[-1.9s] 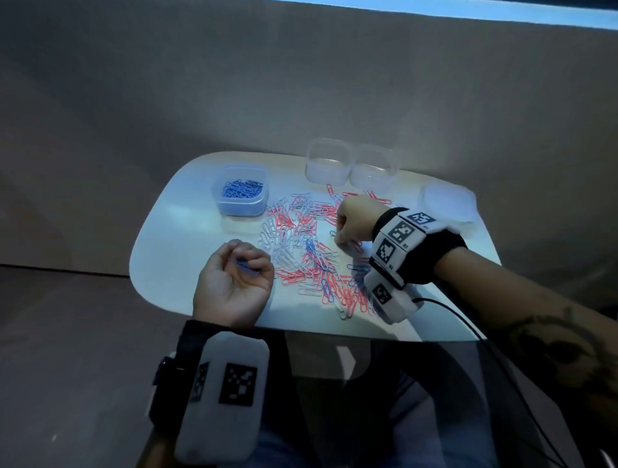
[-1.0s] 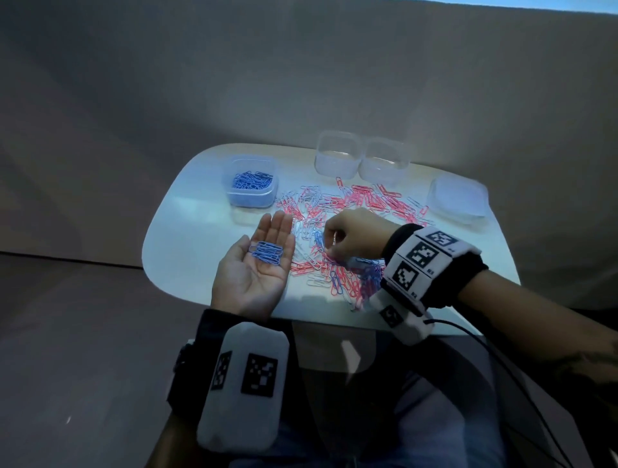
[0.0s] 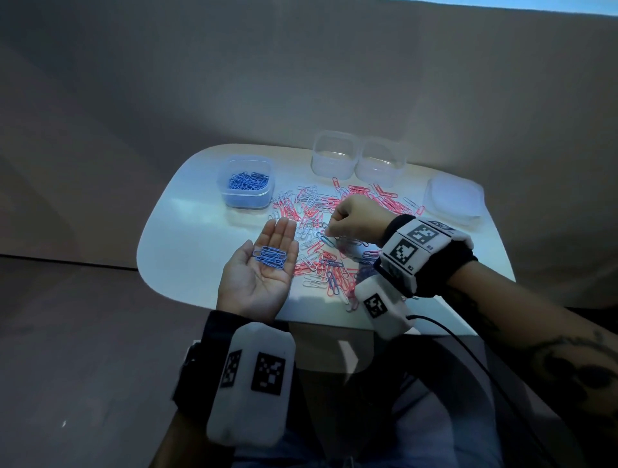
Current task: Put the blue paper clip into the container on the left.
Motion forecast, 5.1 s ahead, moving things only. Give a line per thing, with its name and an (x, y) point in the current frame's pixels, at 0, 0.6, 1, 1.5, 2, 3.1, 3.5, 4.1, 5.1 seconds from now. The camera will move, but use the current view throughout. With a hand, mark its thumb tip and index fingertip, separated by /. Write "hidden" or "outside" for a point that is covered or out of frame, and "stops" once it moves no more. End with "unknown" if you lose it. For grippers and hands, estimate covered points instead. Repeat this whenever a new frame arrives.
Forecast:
bunch of blue paper clips: (270, 257) (280, 259) (285, 258) (304, 247) (265, 254) (269, 239) (282, 245) (286, 227) (289, 245)
left hand: (256, 236)/(281, 218) (267, 236)/(294, 219) (271, 234)/(296, 216) (284, 224)/(311, 210) (243, 234)/(263, 218) (251, 221)/(275, 205) (265, 225)/(293, 209) (275, 206)/(290, 191) (277, 224)/(288, 215)
right hand: (329, 234)/(339, 237) (333, 248)/(332, 240) (327, 241)/(334, 244) (309, 229)/(316, 226) (335, 253)/(340, 250) (324, 292)/(348, 288) (336, 256)/(353, 260) (378, 214)/(388, 211) (358, 266)/(362, 262)

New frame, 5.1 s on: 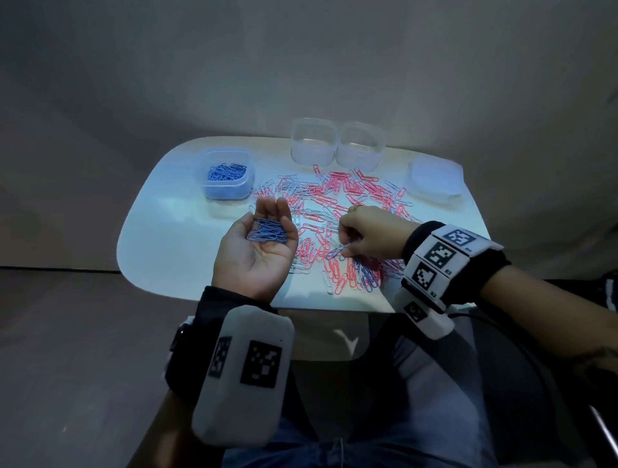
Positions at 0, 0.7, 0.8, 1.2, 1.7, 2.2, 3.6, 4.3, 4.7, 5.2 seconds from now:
bunch of blue paper clips: (267, 231) (280, 236) (286, 240) (298, 244) hidden hidden hidden hidden hidden hidden
left hand: (255, 210)/(264, 199) (265, 217)/(279, 205) (272, 218)/(291, 206) (291, 220)/(302, 216) (334, 258)/(308, 267) (316, 248)/(315, 257) (175, 126)/(175, 155) (239, 167)/(242, 164) (247, 183)/(247, 181) (340, 247)/(343, 253)
right hand: (340, 249)/(344, 244) (347, 229)/(354, 231) (342, 222)/(350, 220) (331, 196)/(329, 195) (344, 251)/(351, 247) (357, 208)/(366, 203) (242, 183)/(245, 185) (243, 187)/(242, 192) (333, 183)/(327, 183) (386, 267)/(379, 261)

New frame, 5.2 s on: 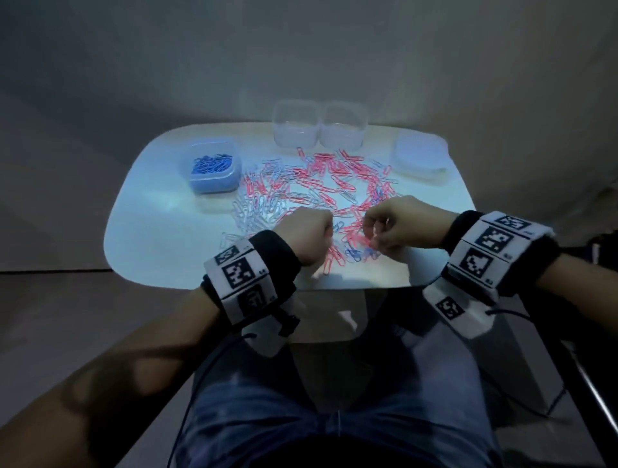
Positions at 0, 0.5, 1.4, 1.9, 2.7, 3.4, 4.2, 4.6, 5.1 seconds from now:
left hand: (326, 228)/(330, 234) (336, 230)/(330, 232) (318, 200)/(326, 179) (350, 182)/(348, 190) (305, 177)/(316, 190) (278, 185)/(318, 171) (275, 176)/(327, 170) (288, 177)/(345, 174) (315, 180)/(339, 173)
right hand: (373, 244)/(366, 239) (360, 243)/(367, 236) (359, 217)/(359, 224) (361, 191)/(363, 196) (370, 173)/(370, 179) (386, 160)/(383, 164) (368, 170)/(376, 174) (324, 180)/(328, 186) (363, 162)/(362, 165)

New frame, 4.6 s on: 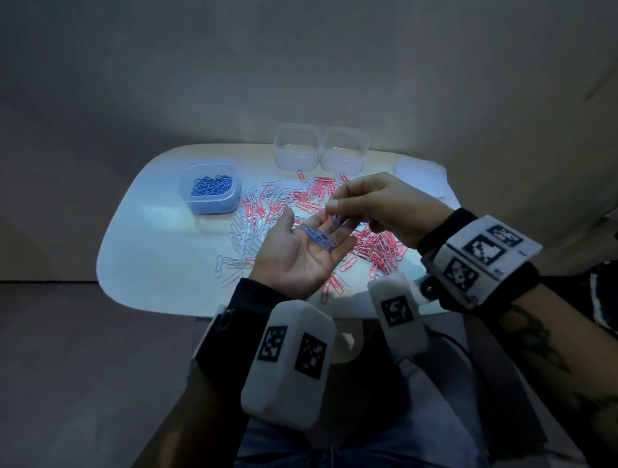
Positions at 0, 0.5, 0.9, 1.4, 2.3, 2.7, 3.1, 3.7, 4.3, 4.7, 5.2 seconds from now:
bunch of blue paper clips: (318, 236) (313, 238) (309, 249) (289, 252) (294, 251) (325, 255) (286, 256) (272, 264) (309, 267) (319, 263) (340, 260)
single blue paper clip: (385, 282) (385, 282) (385, 282) (385, 282) (385, 282) (385, 282) (385, 282) hidden hidden hidden (340, 250)
left hand: (288, 203)/(345, 203) (315, 209)/(339, 202) (308, 216)/(338, 214) (284, 226)/(308, 214) (288, 224)/(312, 212) (317, 230)/(349, 221) (276, 232)/(306, 220) (260, 238)/(292, 223) (294, 242)/(329, 227) (302, 238)/(338, 224) (310, 225)/(365, 221)
right hand: (325, 209)/(328, 216) (364, 190)/(362, 193) (306, 232)/(308, 233) (341, 195)/(344, 197) (376, 192)/(376, 196) (373, 200)/(375, 188) (371, 240)/(376, 223) (386, 276)/(390, 275) (385, 276)/(404, 283) (394, 276)/(399, 286) (343, 239)/(341, 248)

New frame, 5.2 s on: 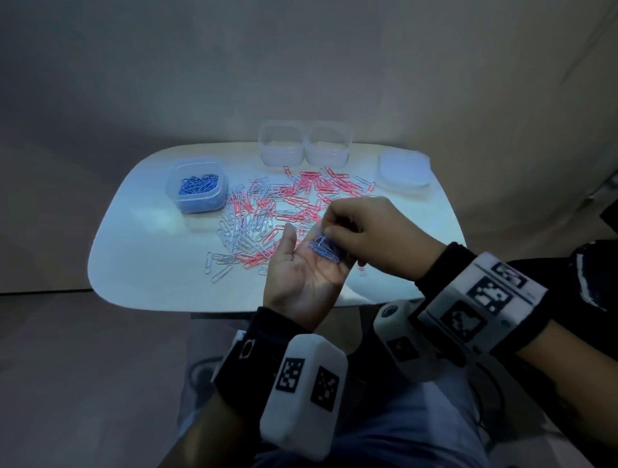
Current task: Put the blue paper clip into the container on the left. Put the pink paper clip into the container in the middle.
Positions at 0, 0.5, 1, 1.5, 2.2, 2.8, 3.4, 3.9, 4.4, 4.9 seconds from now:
clear container of blue paper clips: (199, 187) (199, 187) (199, 187) (199, 187) (185, 185) (228, 150) (240, 147) stops
empty clear plastic container: (282, 144) (282, 144) (282, 144) (282, 144) (282, 144) (282, 144) (253, 132) (172, 199) (170, 206) (170, 206)
bunch of blue paper clips: (324, 249) (252, 244) (188, 165) hidden hidden hidden hidden hidden hidden hidden
left hand: (295, 216)/(347, 209) (259, 215)/(262, 199) (203, 149)/(205, 151) (189, 176)/(171, 166) (167, 184)/(145, 174) (203, 150)/(200, 154) (169, 121)/(164, 139) (168, 180)/(170, 199) (310, 239)/(306, 229) (318, 237)/(321, 228)
right hand: (327, 228)/(325, 237) (289, 172)/(292, 185) (215, 191)/(218, 195) (217, 193)/(220, 199) (348, 218)/(348, 197) (286, 158)/(288, 138) (263, 138)/(262, 149) (170, 214)/(174, 200) (312, 211)/(314, 179) (299, 202)/(314, 172)

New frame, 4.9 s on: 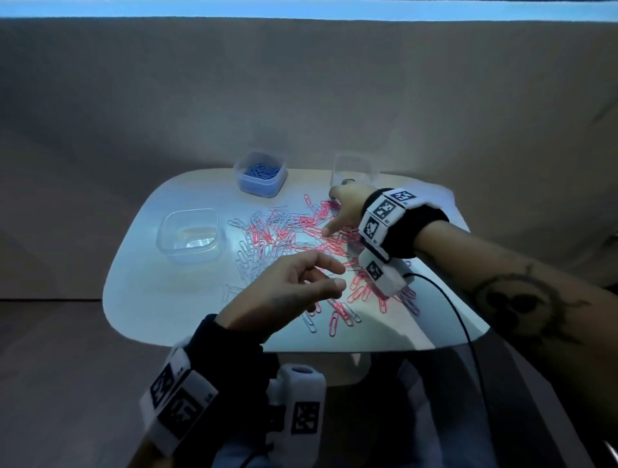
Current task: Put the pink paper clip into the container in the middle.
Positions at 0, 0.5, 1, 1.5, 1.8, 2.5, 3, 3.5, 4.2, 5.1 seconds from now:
bunch of pink paper clips: hidden hidden (341, 205) (320, 233) (319, 234) (287, 258) (255, 268) (215, 281) (215, 284) (289, 284)
left hand: (344, 281)/(346, 271) (327, 280)/(335, 278) (306, 229)/(317, 236) (309, 205)/(341, 192) (293, 206)/(333, 195) (271, 227)/(289, 231) (193, 249)/(193, 271) (212, 249)/(212, 271) (205, 246)/(213, 273) (263, 248)/(307, 233)
right hand: (319, 234)/(334, 202) (327, 231)/(332, 206) (339, 215)/(343, 213) (321, 204)/(323, 203) (324, 222)/(331, 224) (296, 241)/(300, 246) (271, 254)/(279, 260) (305, 307)/(306, 269) (311, 284)/(313, 268) (281, 267)/(282, 264)

